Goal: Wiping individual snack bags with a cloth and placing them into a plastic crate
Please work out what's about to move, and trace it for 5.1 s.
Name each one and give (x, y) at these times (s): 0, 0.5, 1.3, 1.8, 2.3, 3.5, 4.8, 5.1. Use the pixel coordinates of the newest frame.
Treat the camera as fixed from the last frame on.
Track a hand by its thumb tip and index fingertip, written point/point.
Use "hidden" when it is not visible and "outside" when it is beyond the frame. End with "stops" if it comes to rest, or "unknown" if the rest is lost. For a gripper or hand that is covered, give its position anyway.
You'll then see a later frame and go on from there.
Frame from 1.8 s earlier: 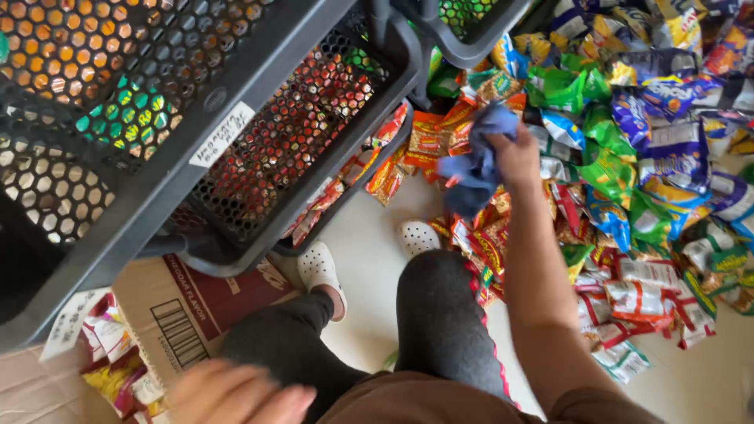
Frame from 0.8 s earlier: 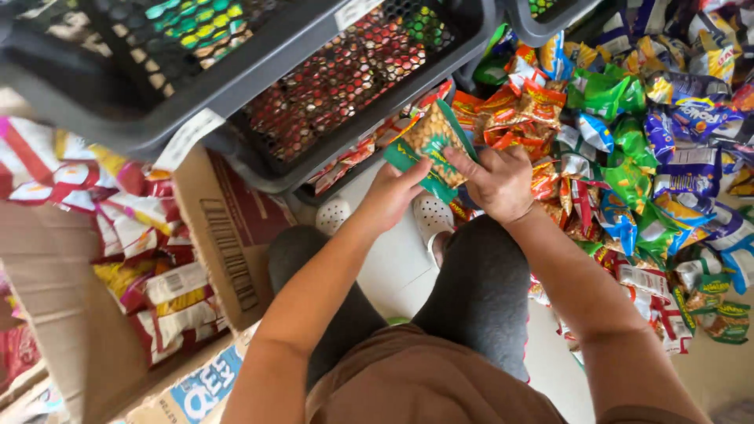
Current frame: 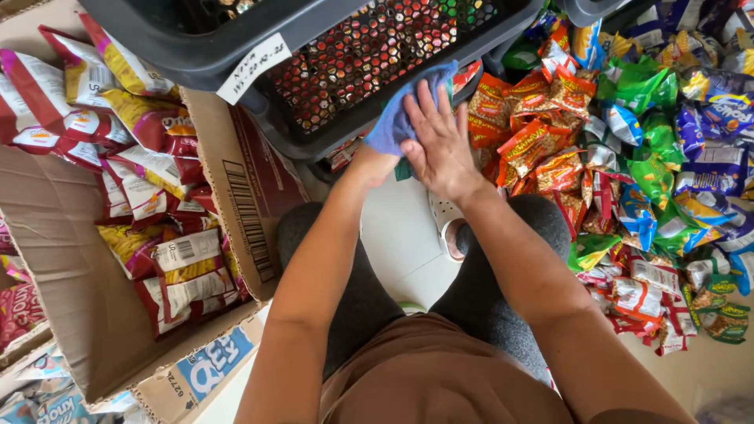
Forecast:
blue cloth: (404, 112) (427, 139) (441, 136) (500, 113) (378, 125) (440, 97) (418, 143) (450, 78)
green Nagaraya snack bag: (412, 151) (406, 152) (407, 119) (367, 90) hidden (402, 122) (372, 104) (381, 100)
left hand: (429, 142)/(424, 112) (413, 147)/(411, 123) (409, 128)/(412, 118) (363, 93)/(359, 88) (386, 116)/(386, 112) (401, 129)/(405, 114) (366, 99)/(372, 84) (362, 99)/(363, 62)
right hand: (406, 141)/(409, 95) (425, 108)/(423, 120) (472, 85)/(464, 81) (542, 66)/(515, 38) (375, 150)/(362, 117) (443, 73)/(436, 86) (400, 105)/(411, 110) (427, 104)/(441, 66)

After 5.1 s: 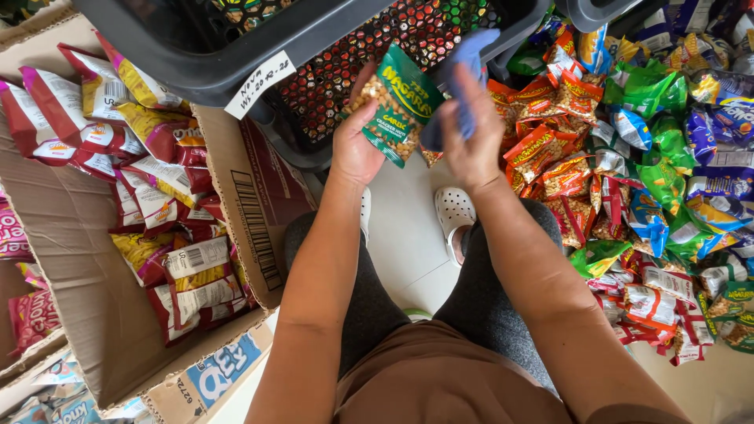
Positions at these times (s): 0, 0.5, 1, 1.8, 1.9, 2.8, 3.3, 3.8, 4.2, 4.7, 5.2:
blue cloth: (461, 85) (407, 135) (409, 109) (397, 118) (395, 117) (405, 132) (398, 124) (413, 150) (419, 149) (454, 134) (449, 131)
green Nagaraya snack bag: (394, 106) (399, 116) hidden hidden hidden (379, 129) (378, 131) (403, 104) (395, 113) (419, 131) (412, 124)
left hand: (375, 105)/(376, 69) (407, 132)/(413, 82) (361, 99)/(397, 85) (317, 99)/(401, 90) (316, 99)/(407, 89) (331, 107)/(404, 96) (357, 92)/(396, 93) (403, 114)/(399, 83) (388, 112)/(399, 84) (421, 132)/(421, 116) (405, 118)/(418, 114)
right hand: (438, 110)/(452, 74) (408, 120)/(425, 76) (376, 156)/(376, 105) (371, 181)/(364, 127) (368, 177)/(367, 118) (379, 152)/(377, 102) (383, 160)/(372, 115) (408, 111)/(421, 94) (427, 113)/(429, 102) (471, 82)/(464, 100) (476, 77)/(461, 98)

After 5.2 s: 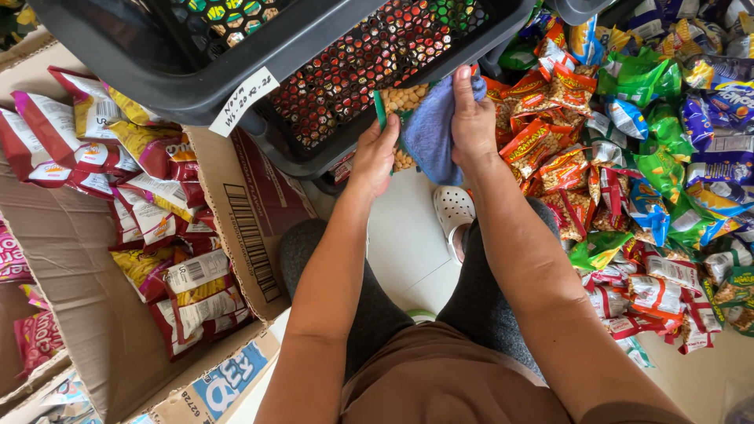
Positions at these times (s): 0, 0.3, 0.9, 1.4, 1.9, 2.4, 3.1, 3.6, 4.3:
blue cloth: (438, 130) (412, 148) (394, 155) (384, 110) (463, 85) (466, 60) (404, 105) (408, 112) (401, 107)
green Nagaraya snack bag: (401, 124) (380, 95) (369, 95) (402, 162) (431, 142) (410, 114) (397, 158) (399, 147) (398, 145)
left hand: (393, 119)/(407, 114) (359, 102)/(365, 95) (343, 93)/(357, 95) (356, 112)/(407, 98) (411, 144)/(428, 108) (382, 112)/(403, 106) (346, 118)/(416, 110) (345, 123)/(419, 107) (371, 110)/(408, 103)
right hand: (462, 75)/(448, 96) (393, 118)/(407, 112) (402, 155)/(384, 130) (377, 151)/(378, 92) (447, 71)/(448, 89) (451, 95)/(451, 77) (392, 132)/(407, 84) (400, 119)/(414, 74) (414, 103)/(419, 70)

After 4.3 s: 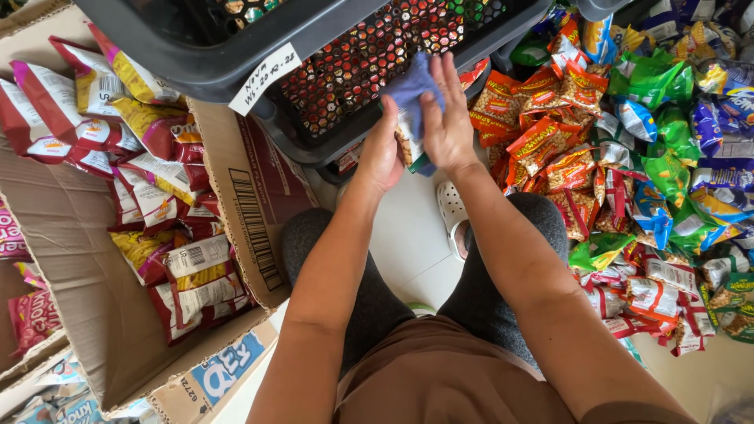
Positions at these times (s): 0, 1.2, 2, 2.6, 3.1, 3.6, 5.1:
blue cloth: (415, 100) (447, 106) (450, 101) (471, 84) (465, 97) (459, 114) (428, 107)
green Nagaraya snack bag: (410, 139) (394, 93) (392, 91) (419, 110) (392, 84) (409, 94) (397, 96)
left hand: (384, 102)/(422, 96) (408, 121)/(399, 105) (408, 113)/(393, 98) (423, 139)/(419, 120) (400, 115)/(392, 93) (409, 115)/(403, 98) (375, 103)/(422, 104)
right hand: (429, 96)/(435, 62) (444, 99)/(436, 95) (442, 93)/(446, 98) (471, 70)/(453, 92) (476, 89)/(463, 75) (465, 78)/(446, 94) (407, 129)/(410, 110)

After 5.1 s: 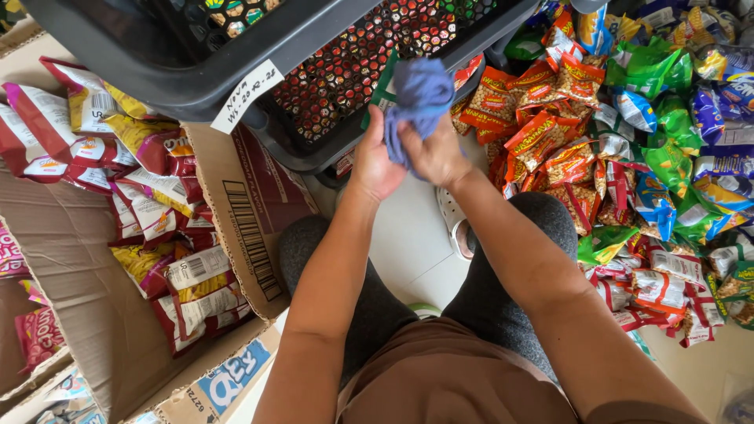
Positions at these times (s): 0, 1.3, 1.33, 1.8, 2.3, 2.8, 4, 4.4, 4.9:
blue cloth: (418, 104) (447, 111) (445, 110) (477, 106) (470, 103) (416, 80) (457, 70) (453, 80) (480, 52)
green Nagaraya snack bag: (386, 94) (446, 51) (441, 48) (472, 27) (410, 104) (368, 117) (395, 83) (387, 83) (376, 70)
left hand: (365, 102)/(412, 102) outside/(465, 391) outside/(468, 355) (380, 313)/(360, 268) (399, 69)/(427, 36) (362, 85)/(396, 104) (340, 80)/(378, 60) (357, 79)/(385, 51) (375, 80)/(385, 62)
right hand: (399, 127)/(401, 108) (460, 72)/(459, 68) (458, 73)/(457, 69) (500, 52)/(490, 54) (467, 70)/(449, 99) (384, 118)/(397, 71) (466, 49)/(423, 41) (424, 61)/(417, 62) (501, 28)/(479, 27)

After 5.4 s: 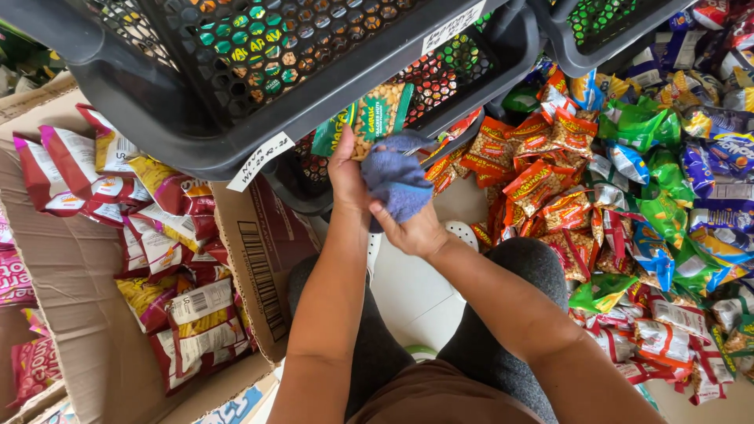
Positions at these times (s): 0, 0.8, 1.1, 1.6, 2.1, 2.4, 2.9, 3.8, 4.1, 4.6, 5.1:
blue cloth: (397, 177) (393, 185) (413, 162) (403, 170) (449, 144) (422, 151) (450, 155) (427, 156) (400, 167) (415, 163) (408, 160)
green Nagaraya snack bag: (365, 121) (374, 124) (392, 117) (404, 119) (407, 156) (385, 149) (408, 170) (395, 142) (404, 125) (387, 128) (382, 132)
left hand: (345, 123)/(372, 134) (335, 109)/(365, 108) (345, 120)/(404, 128) (347, 124)/(376, 148) (387, 140)/(427, 139) (376, 134)/(407, 143) (388, 137)/(429, 138) (329, 143)/(423, 135) (318, 137)/(372, 156) (299, 131)/(392, 121) (305, 134)/(394, 127)
right hand: (373, 204)/(368, 199) (378, 229)/(369, 195) (385, 202)/(384, 163) (383, 222)/(378, 198) (427, 138)/(420, 135) (391, 201)/(390, 186) (445, 125)/(455, 96) (404, 168)/(401, 160) (380, 226)/(377, 197) (392, 207)/(383, 181) (391, 205)/(387, 168)

